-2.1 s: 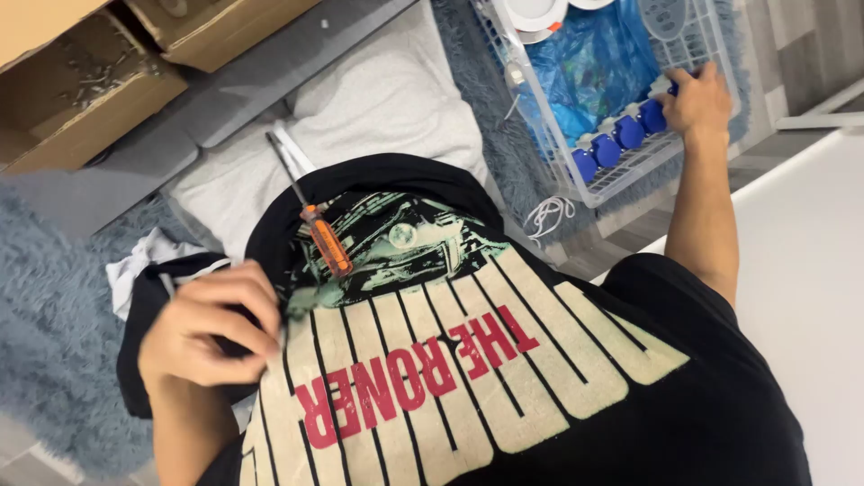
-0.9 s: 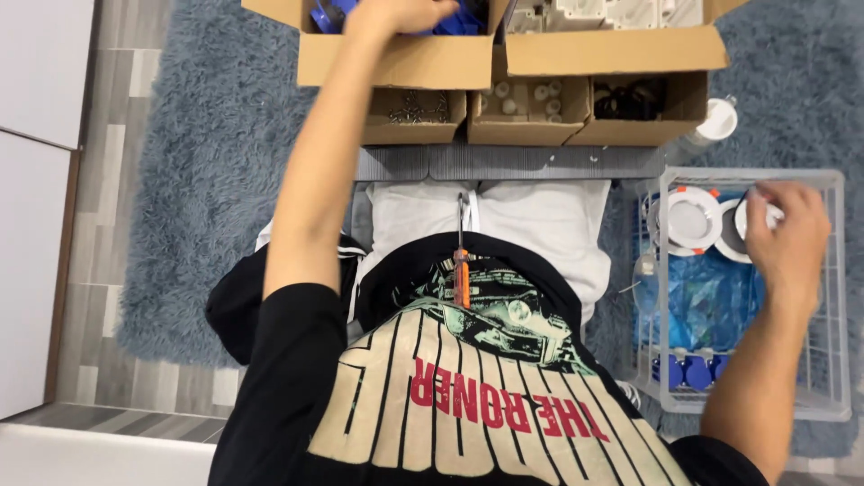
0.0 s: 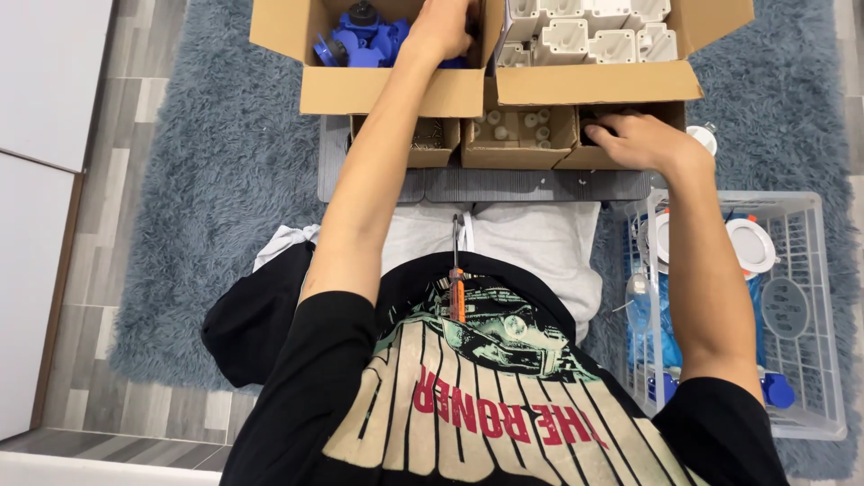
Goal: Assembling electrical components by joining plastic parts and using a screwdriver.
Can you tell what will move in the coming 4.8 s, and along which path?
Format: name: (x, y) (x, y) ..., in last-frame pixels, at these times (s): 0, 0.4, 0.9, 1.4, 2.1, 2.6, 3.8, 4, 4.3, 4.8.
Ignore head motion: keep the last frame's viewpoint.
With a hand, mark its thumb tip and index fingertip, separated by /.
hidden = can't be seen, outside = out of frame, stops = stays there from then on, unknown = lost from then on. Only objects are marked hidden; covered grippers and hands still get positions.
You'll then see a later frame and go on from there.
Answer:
blue socket cover with black insert: hidden (451, 40) (461, 199) (470, 197) (467, 192) (466, 193) (473, 193) stops
thin black gasket: hidden hidden hidden hidden (617, 141) (548, 181) (480, 195) (474, 193) stops
left hand: (461, 42)/(469, 17) (463, 63)/(453, 29) (470, 220)/(459, 193) (474, 217)/(466, 197) (470, 212)/(464, 190) (477, 212)/(472, 184) (464, 209)/(465, 209) (460, 199)/(462, 199) stops
right hand: (598, 132)/(599, 127) (599, 113)/(608, 104) (604, 143)/(628, 127) (614, 129)/(616, 118) (635, 153)/(642, 141) (559, 180)/(567, 175) (492, 206)/(493, 204) (489, 195)/(488, 194) stops

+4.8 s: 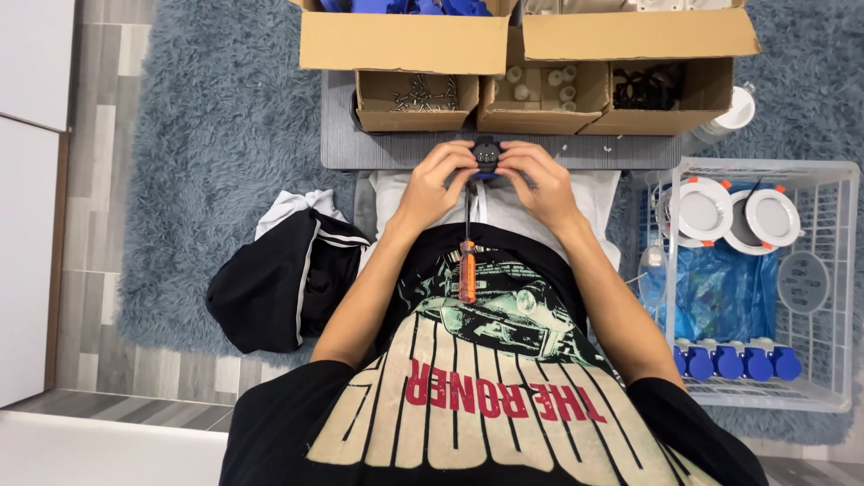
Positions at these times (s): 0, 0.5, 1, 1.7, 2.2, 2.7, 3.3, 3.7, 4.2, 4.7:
blue socket cover with black insert: (486, 157) (486, 160) (488, 157) (481, 154) (478, 168) (457, 169) (450, 153) (443, 153) (479, 202) (486, 201)
thin black gasket: (486, 158) (486, 161) (488, 158) (480, 155) (476, 170) (457, 170) (449, 153) (443, 153) hidden hidden
white square socket housing: hidden hidden hidden hidden hidden hidden (631, 76) (518, 174) (502, 203) (508, 201)
left hand: (474, 165)/(477, 167) (475, 168)/(475, 170) (478, 175)/(473, 174) (482, 175)/(468, 135) (487, 193)/(476, 144) (472, 189)/(448, 145) (450, 176)/(441, 127) (455, 182)/(429, 119) (486, 225)/(482, 191) (494, 230)/(491, 193)

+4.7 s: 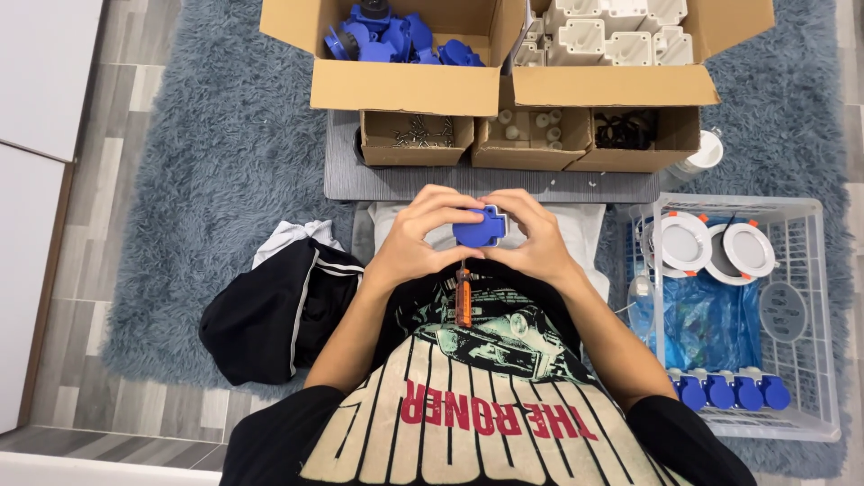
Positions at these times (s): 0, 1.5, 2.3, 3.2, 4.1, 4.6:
blue socket cover with black insert: (478, 227) (440, 214) (431, 214) (426, 205) (441, 214) (471, 238)
white square socket housing: (498, 227) (457, 198) (451, 200) (448, 193) (450, 195) (464, 210)
small white cable gland: hidden hidden hidden (501, 173) (474, 206) hidden
left hand: (485, 253)/(482, 219) (458, 219)/(450, 171) (439, 206)/(442, 182) (430, 193)/(436, 174) (456, 209)/(446, 180) (497, 242)/(460, 190)
right hand: (476, 246)/(484, 203) (505, 132)/(520, 137) (529, 139)/(545, 128) (505, 179)/(499, 160) (478, 212)/(477, 204) (492, 196)/(493, 212)

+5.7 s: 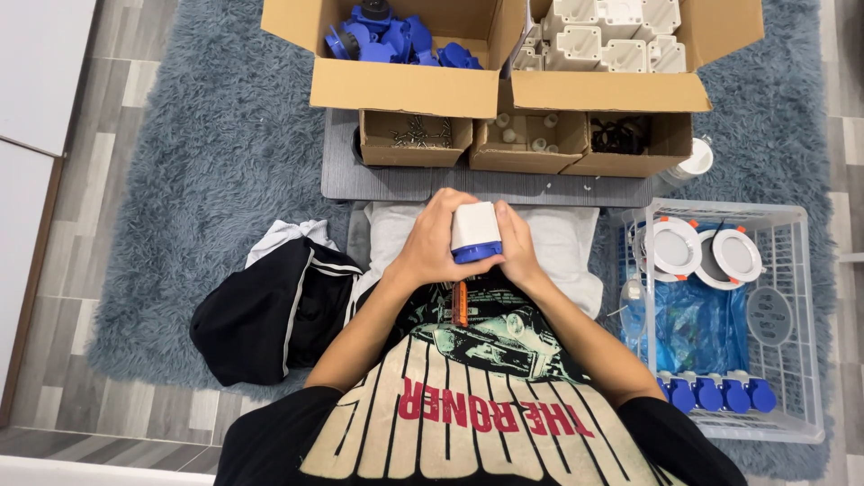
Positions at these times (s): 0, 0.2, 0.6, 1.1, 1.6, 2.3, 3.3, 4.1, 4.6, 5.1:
orange-handled screwdriver: (460, 290) (460, 290) (460, 285) (491, 248) (538, 150) (465, 129) (544, 145) (561, 146) stops
blue socket cover with black insert: (477, 251) (465, 238) (416, 176) (443, 187) (451, 185) stops
white square socket housing: (474, 225) (464, 209) (430, 186) (439, 199) (445, 195) (449, 194) stops
left hand: (497, 258)/(477, 200) (491, 249)/(464, 186) (444, 189)/(420, 162) (467, 206)/(443, 168) (469, 205)/(447, 169) (476, 204)/(453, 169) (424, 164)/(409, 127) (414, 154)/(416, 137) (421, 160)/(415, 148) (426, 163)/(421, 153)
right hand: (501, 206)/(482, 229) (497, 204)/(473, 228) (472, 296)/(449, 293) (488, 261)/(484, 240) (561, 159)/(617, 147) (471, 141)/(490, 124) (578, 144)/(623, 133) (594, 143)/(639, 134) (600, 149)/(649, 136) (601, 151)/(651, 136)

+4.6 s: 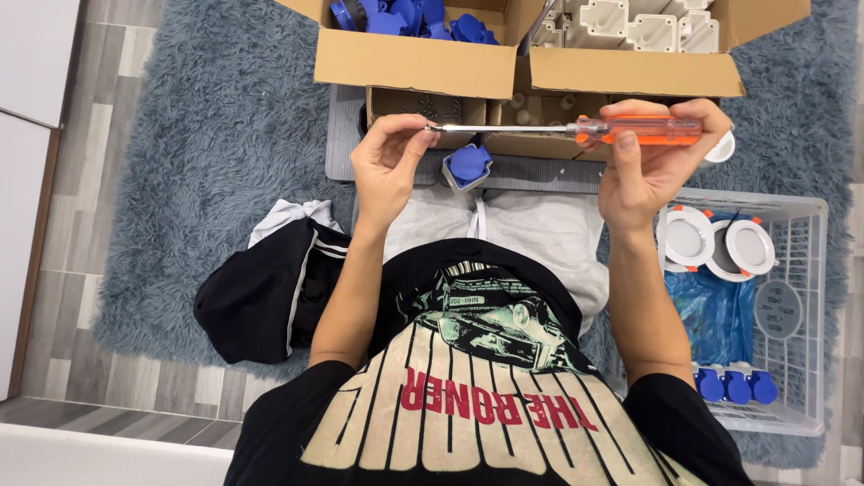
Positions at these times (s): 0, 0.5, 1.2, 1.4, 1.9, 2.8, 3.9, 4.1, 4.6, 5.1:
orange-handled screwdriver: (591, 131) (593, 131) (620, 113) (618, 113) (590, 108) (551, 85) (507, 84) stops
small metal screw: (432, 128) (435, 131) (458, 155) (470, 167) (498, 164) (485, 152) (480, 155) (479, 155) hidden hidden
left hand: (430, 138)/(424, 125) (435, 142)/(430, 131) (457, 169)/(455, 159) (473, 184)/(469, 154) (476, 208)/(479, 162) (485, 197)/(480, 141) (492, 198)/(486, 154) stops
right hand: (624, 130)/(679, 117) (625, 133)/(682, 117) (646, 107)/(762, 51) (642, 97)/(761, 39) (599, 101)/(671, 39) (556, 72)/(583, 28) (506, 88)/(511, 19) (515, 97)/(500, 28) (471, 80)/(490, 16) (496, 103)/(486, 35)

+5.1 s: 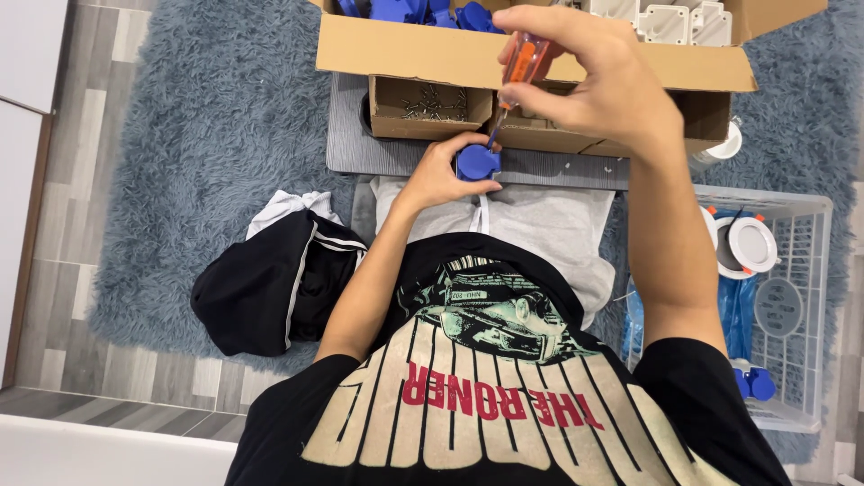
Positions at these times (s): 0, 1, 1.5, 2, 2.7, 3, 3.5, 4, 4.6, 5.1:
orange-handled screwdriver: (517, 78) (520, 77) (520, 89) (525, 90) (520, 82) (518, 83) (522, 81) (521, 96) (515, 90) (529, 78)
right hand: (507, 92)/(500, 20) (496, 81)/(504, 25) (534, 110)/(498, 23) (484, 85)/(511, 19) (495, 87)/(505, 19) (487, 95)/(502, 12) (496, 98)/(504, 31) (545, 107)/(503, 22) (477, 84)/(496, 19) (517, 69)/(519, 13)

